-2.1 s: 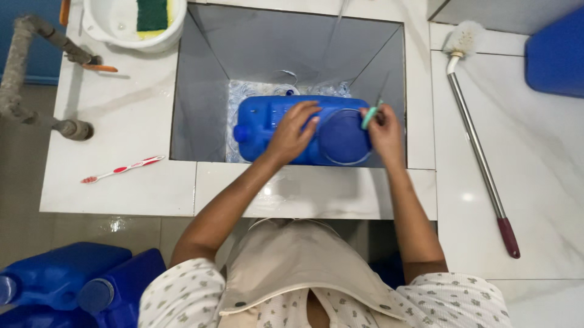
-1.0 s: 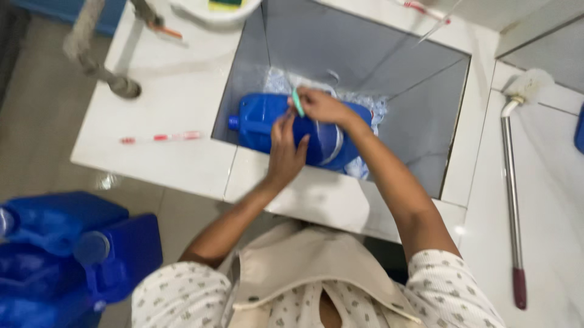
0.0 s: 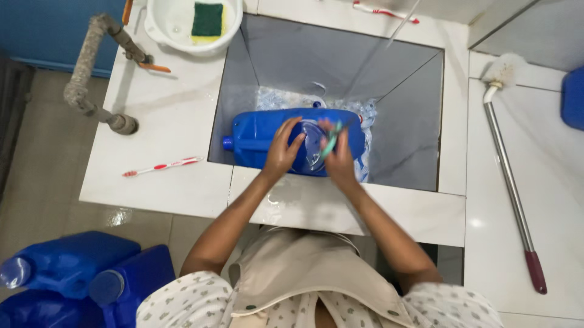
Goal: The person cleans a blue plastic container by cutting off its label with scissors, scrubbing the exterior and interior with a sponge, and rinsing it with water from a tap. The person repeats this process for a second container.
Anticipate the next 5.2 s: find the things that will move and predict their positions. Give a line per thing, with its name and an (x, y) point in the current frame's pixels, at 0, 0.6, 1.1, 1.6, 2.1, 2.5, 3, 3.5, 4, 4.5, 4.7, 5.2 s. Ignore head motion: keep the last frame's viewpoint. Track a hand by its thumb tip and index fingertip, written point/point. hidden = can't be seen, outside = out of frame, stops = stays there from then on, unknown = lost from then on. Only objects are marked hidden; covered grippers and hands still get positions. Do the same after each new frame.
round blue lid: (308, 146) (303, 151) (304, 148) (301, 157) (296, 157) (261, 121) (299, 113) (290, 110) (281, 94) (233, 39) (307, 61) (354, 74)
scissors with mint green handles: (332, 139) (273, 104) (317, 131) (269, 113) (274, 128) (308, 122) (330, 109) (308, 98) (330, 22) (336, 94) (361, 94) (447, 127)
white and blue plastic seal label: (315, 155) (323, 162) (304, 128) (322, 162) (315, 169) (254, 98) (304, 104) (290, 94) (296, 73) (315, 91) hidden hidden
left hand: (306, 136)/(300, 119) (295, 168)/(279, 154) (303, 139)/(294, 124) (290, 160)/(279, 154) (287, 160)/(282, 150) (260, 114)/(255, 105) (306, 113)/(303, 92) (296, 107)/(295, 89) (272, 106)/(265, 99) (229, 50)/(218, 47) (300, 49)/(299, 54) (371, 54)/(364, 63)
right hand: (317, 135)/(322, 120) (273, 105)/(270, 106) (306, 131)/(316, 118) (271, 115)/(268, 115) (272, 136)/(279, 124) (301, 128)/(298, 135) (320, 122)/(318, 129) (310, 108)/(312, 96) (330, 36)/(337, 30) (347, 97)/(349, 95) (364, 102)/(374, 101) (421, 111)/(420, 106)

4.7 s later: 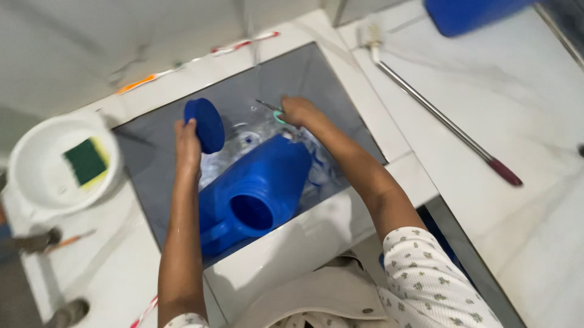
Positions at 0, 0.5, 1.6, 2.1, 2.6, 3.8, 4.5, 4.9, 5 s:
round blue lid: (204, 125) (258, 100) (131, 217) (213, 175) (287, 117) (374, 140) (236, 144) (121, 212) (116, 227)
scissors with mint green handles: (275, 112) (356, 83) stops
yellow and green sponge: (87, 162) (87, 162) (49, 166) (164, 159) (295, 115) (376, 135) (247, 106) (219, 108) (220, 96)
left hand: (191, 121)/(194, 124) (259, 76)/(259, 86) (135, 222)/(133, 199) (180, 159)/(208, 144) (270, 111)/(293, 110) (342, 127)/(359, 125) (222, 149)/(234, 140) (152, 208)/(142, 199) (154, 216)/(135, 206)
right hand: (281, 117)/(289, 110) (330, 95)/(327, 91) (77, 161)/(73, 142) (185, 160)/(183, 137) (285, 109)/(294, 101) (338, 117)/(344, 111) (259, 114)/(257, 101) (234, 92)/(224, 75) (230, 84)/(220, 66)

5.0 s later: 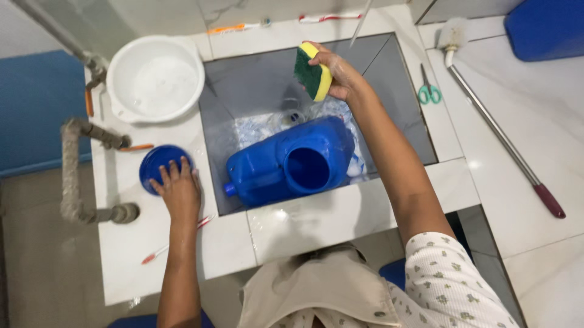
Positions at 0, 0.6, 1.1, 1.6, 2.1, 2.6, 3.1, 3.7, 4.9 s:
blue plastic water container: (290, 161) (300, 138) (320, 136) (286, 132) (288, 122) (283, 135) (286, 129) stops
round blue lid: (166, 169) (148, 177) stops
yellow and green sponge: (313, 71) (319, 56) (319, 72) (318, 87) (296, 104) (310, 76) (312, 108) (327, 62) (297, 71)
left hand: (200, 169)/(186, 155) (297, 147)/(283, 141) (328, 138)/(309, 129) (280, 123)/(263, 132) (279, 114)/(267, 126) (267, 128)/(260, 135) (276, 110)/(256, 95) (294, 105)/(278, 98) (286, 106)/(270, 104)
right hand: (311, 63)/(303, 43) (313, 59)/(306, 48) (326, 109)/(329, 102) (306, 99)/(313, 85) (292, 117)/(289, 106) (307, 85)/(306, 76) (308, 113)/(309, 104) (321, 62)/(306, 46) (301, 83)/(298, 68)

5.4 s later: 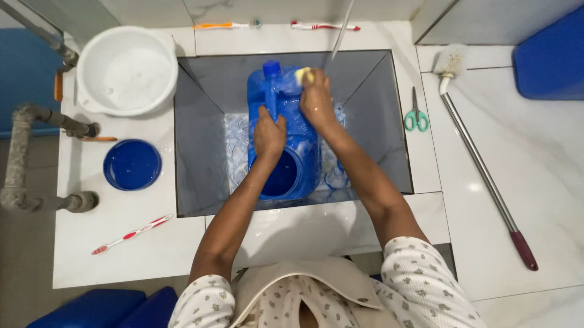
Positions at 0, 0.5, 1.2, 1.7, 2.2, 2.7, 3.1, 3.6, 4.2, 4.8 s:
blue plastic water container: (283, 132) (287, 138) (282, 143) (275, 148) (268, 136) (270, 130) (272, 131) (277, 131) (292, 128) (293, 124)
yellow and green sponge: (305, 77) (294, 81) (309, 82) (301, 115) (319, 114) (298, 142) (304, 127) (282, 139) (339, 69) (314, 107)
left hand: (281, 117)/(265, 112) (286, 122)/(268, 113) (280, 125)/(268, 121) (291, 157)/(278, 146) (252, 117)/(244, 116) (236, 103)/(231, 117) (245, 101)/(234, 106) (262, 101)/(242, 88) (299, 124)/(274, 117) (285, 125)/(275, 118)
right hand: (305, 95)/(302, 78) (287, 83)/(290, 75) (306, 88)/(307, 80) (292, 113)/(295, 118) (305, 120)/(311, 108) (291, 141)/(298, 130) (292, 122)/(301, 109) (281, 149)/(277, 126) (345, 75)/(342, 73) (320, 110)/(321, 105)

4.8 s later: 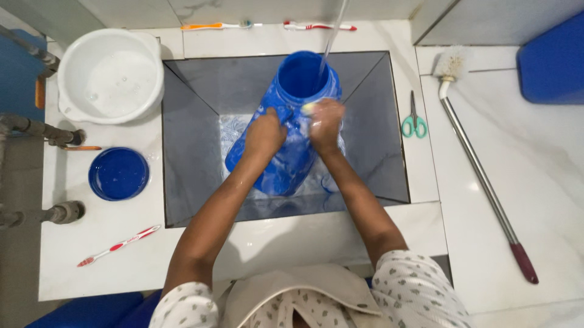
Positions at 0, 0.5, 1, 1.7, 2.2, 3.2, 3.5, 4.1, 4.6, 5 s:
blue plastic water container: (287, 128) (265, 162) (282, 146) (288, 131) (288, 131) (290, 128) (292, 127) (279, 130) (298, 122) (315, 120)
yellow and green sponge: (310, 109) (312, 115) (295, 75) (306, 75) (288, 74) (326, 79) (431, 52) (407, 68) stops
left hand: (279, 128)/(269, 120) (245, 177)/(236, 162) (273, 145)/(262, 137) (292, 127)/(279, 115) (293, 127)/(281, 117) (291, 125)/(277, 116) (292, 121)/(280, 113) (265, 125)/(251, 117) (295, 101)/(289, 90) (342, 102)/(341, 80)
right hand: (316, 113)/(317, 108) (313, 115)/(309, 110) (297, 80)/(308, 74) (324, 53)/(311, 55) (311, 64)/(297, 35) (347, 57)/(341, 50) (380, 60)/(379, 50) (328, 47)/(322, 57) (326, 52)/(319, 57) (328, 46)/(317, 50)

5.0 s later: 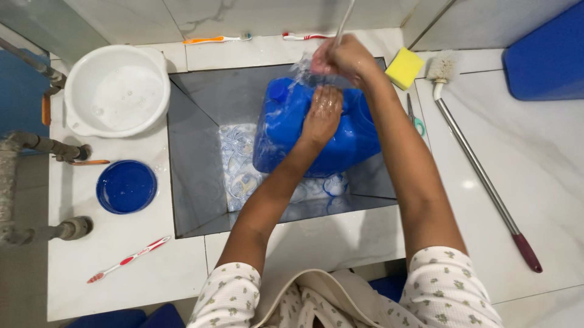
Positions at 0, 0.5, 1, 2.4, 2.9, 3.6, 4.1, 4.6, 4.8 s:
blue plastic water container: (315, 128) (319, 122) (286, 130) (215, 147) (202, 152) (134, 148) (140, 149) (153, 157) (156, 154)
scissors with mint green handles: (414, 118) (414, 118) (414, 118) (414, 118) (409, 126) (395, 164) (368, 157) (365, 179) (362, 184)
left hand: (339, 109)/(338, 88) (324, 95)/(327, 80) (280, 116)/(263, 113) (180, 153)/(168, 177) (105, 157)/(90, 157) (24, 156)/(15, 161) (26, 159)/(22, 162) (26, 160)/(25, 160) (19, 158)/(20, 155)
right hand: (325, 56)/(315, 61) (323, 58)/(318, 67) (319, 64)/(315, 73) (298, 110)/(303, 105) (395, 131)/(404, 128) (345, 148)/(343, 126) (334, 123)/(333, 116) (338, 161)/(342, 147) (326, 162)/(336, 156)

